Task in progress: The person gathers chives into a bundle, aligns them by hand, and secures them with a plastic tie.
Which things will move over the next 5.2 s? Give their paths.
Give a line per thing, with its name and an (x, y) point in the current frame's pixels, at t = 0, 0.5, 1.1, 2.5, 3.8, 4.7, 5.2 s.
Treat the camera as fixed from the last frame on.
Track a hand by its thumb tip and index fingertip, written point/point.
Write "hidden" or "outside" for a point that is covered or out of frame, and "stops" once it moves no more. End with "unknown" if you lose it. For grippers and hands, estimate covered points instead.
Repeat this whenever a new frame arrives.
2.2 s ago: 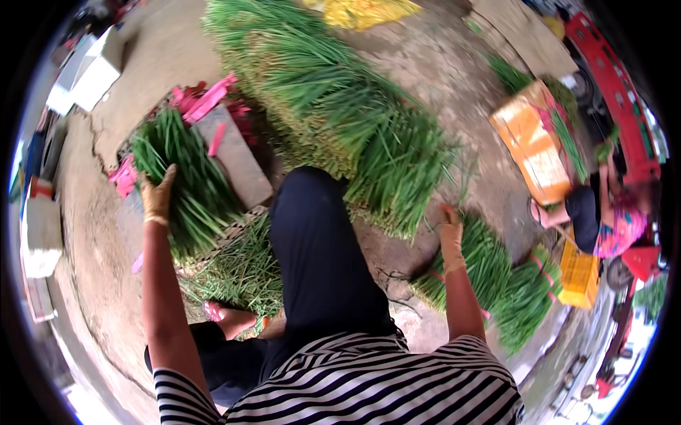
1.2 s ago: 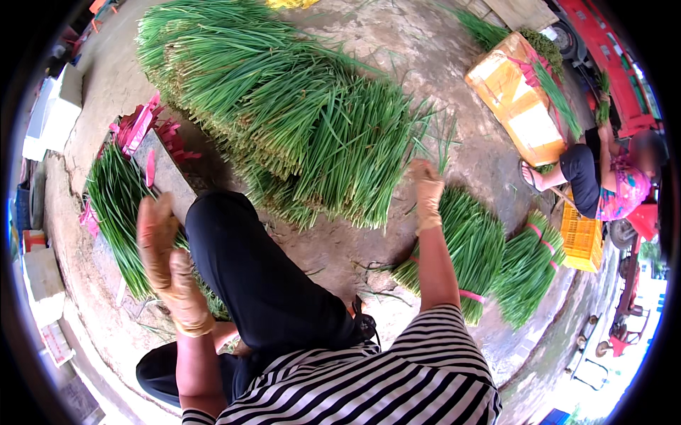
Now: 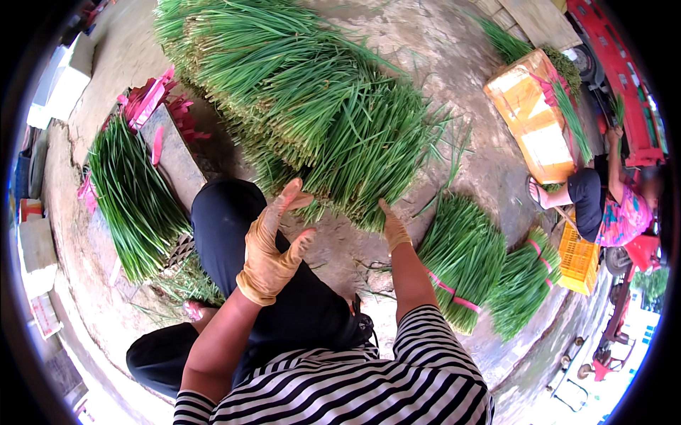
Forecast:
bunch of green chives: (402, 165) (402, 165) (388, 160) (407, 164) (407, 166) (412, 166) (405, 170)
left hand: (317, 237)/(295, 186) (378, 193)/(381, 184) (350, 223)/(349, 221) (374, 220)/(372, 220) (371, 225)/(373, 226) (370, 219)/(369, 225) (372, 229)/(368, 230)
right hand: (380, 198)/(371, 197) (387, 198)/(380, 194) (364, 206)/(363, 202) (383, 205)/(379, 203) (375, 202)/(375, 195) (394, 204)/(387, 202) (378, 206)/(377, 198)

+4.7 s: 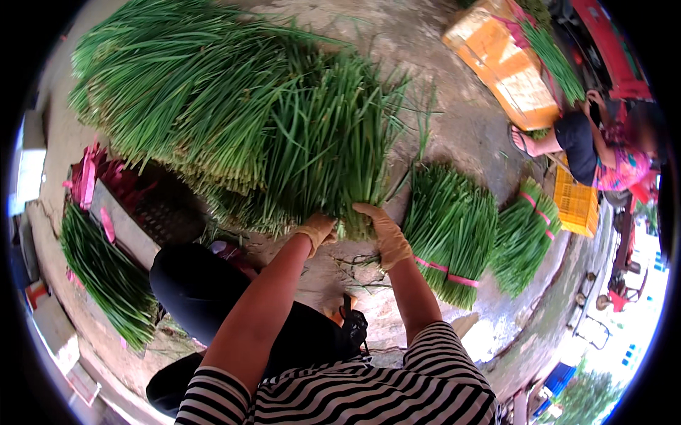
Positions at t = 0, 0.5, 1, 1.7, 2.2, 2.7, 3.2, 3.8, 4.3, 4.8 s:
bunch of green chives: (364, 165) (361, 167) (360, 169) (446, 168) (459, 171) (265, 146) (168, 206) (121, 262) (120, 263) (115, 262)
left hand: (340, 217)/(339, 226) (344, 227)/(341, 227) (338, 214)/(345, 213) (347, 219)/(352, 207) (322, 211)/(315, 212) (315, 280)/(317, 193) (188, 269)/(200, 191) (129, 297)/(121, 234) (131, 297)/(123, 231) (123, 294)/(117, 234)
right hand: (356, 206)/(349, 203) (341, 209)/(340, 198) (359, 217)/(352, 205) (442, 276)/(412, 240) (454, 300)/(412, 243) (321, 248)/(347, 199) (393, 229)/(396, 224) (471, 224)/(473, 224) (480, 224)/(479, 225) (463, 202)/(464, 201)

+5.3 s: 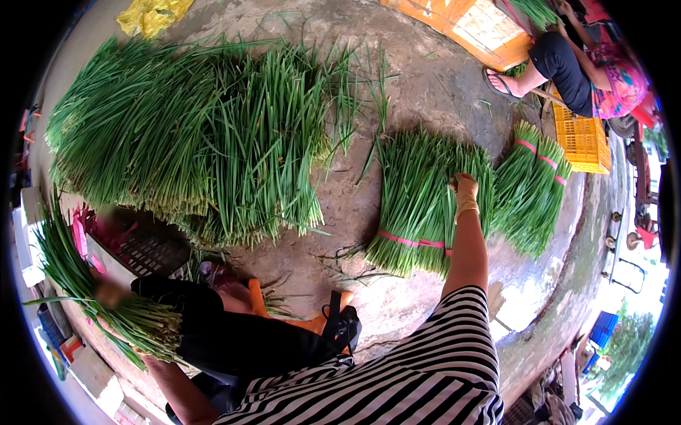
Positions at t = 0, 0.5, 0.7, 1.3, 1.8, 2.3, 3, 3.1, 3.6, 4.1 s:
bunch of green chives: (98, 293) (96, 292) (96, 295) (97, 293) (86, 352) (146, 392) (159, 381) (162, 378) (213, 368) (186, 385)
left hand: (106, 318)/(95, 270) (105, 316)/(95, 267) (106, 319)/(96, 269) (105, 319)/(95, 266) (101, 372)/(85, 324) (176, 407)/(169, 383) (190, 380)/(182, 386) (191, 367)/(186, 375) (218, 354)/(212, 351) (192, 368)/(186, 371)
right hand: (458, 171)/(456, 171) (474, 163)/(469, 164) (441, 163)/(440, 171) (441, 167)/(439, 170) (182, 201)/(172, 184) (148, 406)/(160, 398) (170, 394)/(173, 386) (172, 395)/(175, 382) (213, 383)/(192, 378) (189, 402)/(181, 390)

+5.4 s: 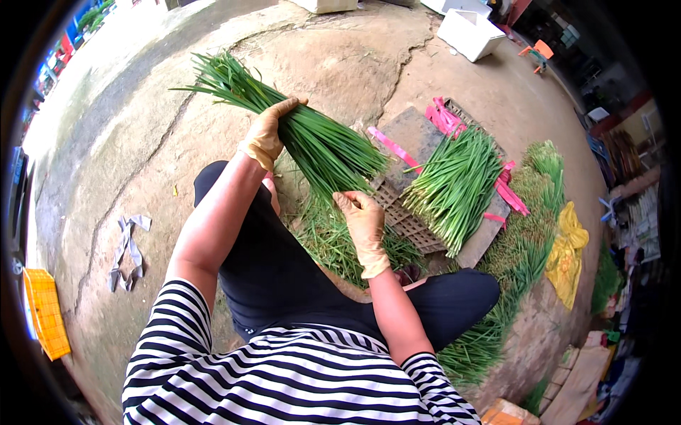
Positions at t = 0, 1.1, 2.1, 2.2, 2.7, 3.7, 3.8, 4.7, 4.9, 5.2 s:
bunch of green chives: (293, 125) (285, 124) (285, 123) (283, 121) (285, 128) (273, 123) (272, 122) (280, 129) stops
left hand: (294, 99)/(303, 101) (272, 93)/(283, 95) (258, 93)/(270, 91) (255, 93)/(268, 90) (259, 96)/(271, 94) (243, 93)/(256, 89) (242, 92)/(254, 88) (249, 96)/(263, 93) (251, 95)/(263, 93) (256, 97)/(268, 95)
right hand: (341, 197)/(345, 198) (351, 207)/(357, 210) (384, 194)/(373, 192) (386, 194)/(373, 194) (349, 176)/(343, 169) (391, 191)/(379, 182) (391, 191)/(379, 183) (349, 172)/(349, 172) (374, 176)/(372, 173) (355, 161)/(353, 156)

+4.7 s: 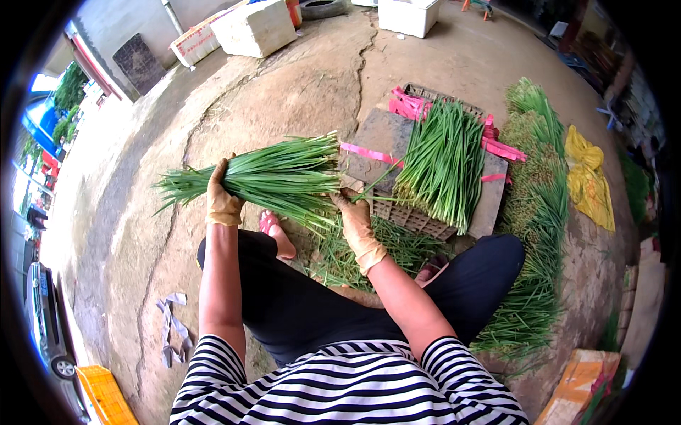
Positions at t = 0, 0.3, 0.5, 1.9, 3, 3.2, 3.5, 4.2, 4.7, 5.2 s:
bunch of green chives: (260, 178) (259, 178) (261, 181) (248, 189) (241, 191) (236, 192) (230, 190) (226, 188) (233, 189) (217, 198)
left hand: (222, 161)/(232, 154) (222, 160)/(233, 153) (227, 160)/(237, 154) (219, 167)/(226, 163) (236, 174)/(237, 168) (225, 175)/(225, 169) (220, 174)/(220, 167) (224, 175)/(222, 168) (227, 173)/(227, 167) (198, 175)/(197, 171)
right hand: (331, 193)/(333, 192) (354, 187)/(352, 185) (329, 182)/(328, 178) (322, 192)/(319, 186) (312, 197)/(314, 191) (383, 177)/(371, 184) (391, 172)/(382, 181) (361, 224)/(366, 224) (323, 210)/(327, 203) (372, 257)/(371, 252)

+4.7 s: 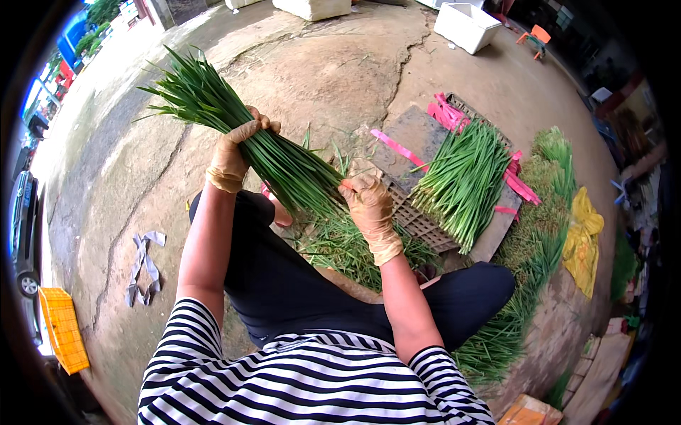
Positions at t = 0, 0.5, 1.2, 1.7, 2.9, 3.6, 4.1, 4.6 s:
bunch of green chives: (257, 140) (234, 145) (243, 148) (291, 149) (279, 148) (277, 141) (275, 137) (269, 139)
single chive stalk: hidden (348, 246) (344, 205) (342, 146) (338, 164) hidden hidden hidden
left hand: (257, 122)/(258, 116) (221, 115)/(221, 110) (238, 119)/(239, 113) (302, 133)/(308, 128) (290, 135)/(295, 127) (267, 111)/(273, 107) (276, 114)/(281, 108) (270, 112)/(273, 107)
right hand: (342, 189)/(348, 183) (366, 246)/(365, 241) (364, 199)/(359, 202) (388, 166)/(378, 163) (369, 202)/(373, 199) (391, 194)/(391, 183) (343, 187)/(348, 183) (498, 211)/(483, 220)

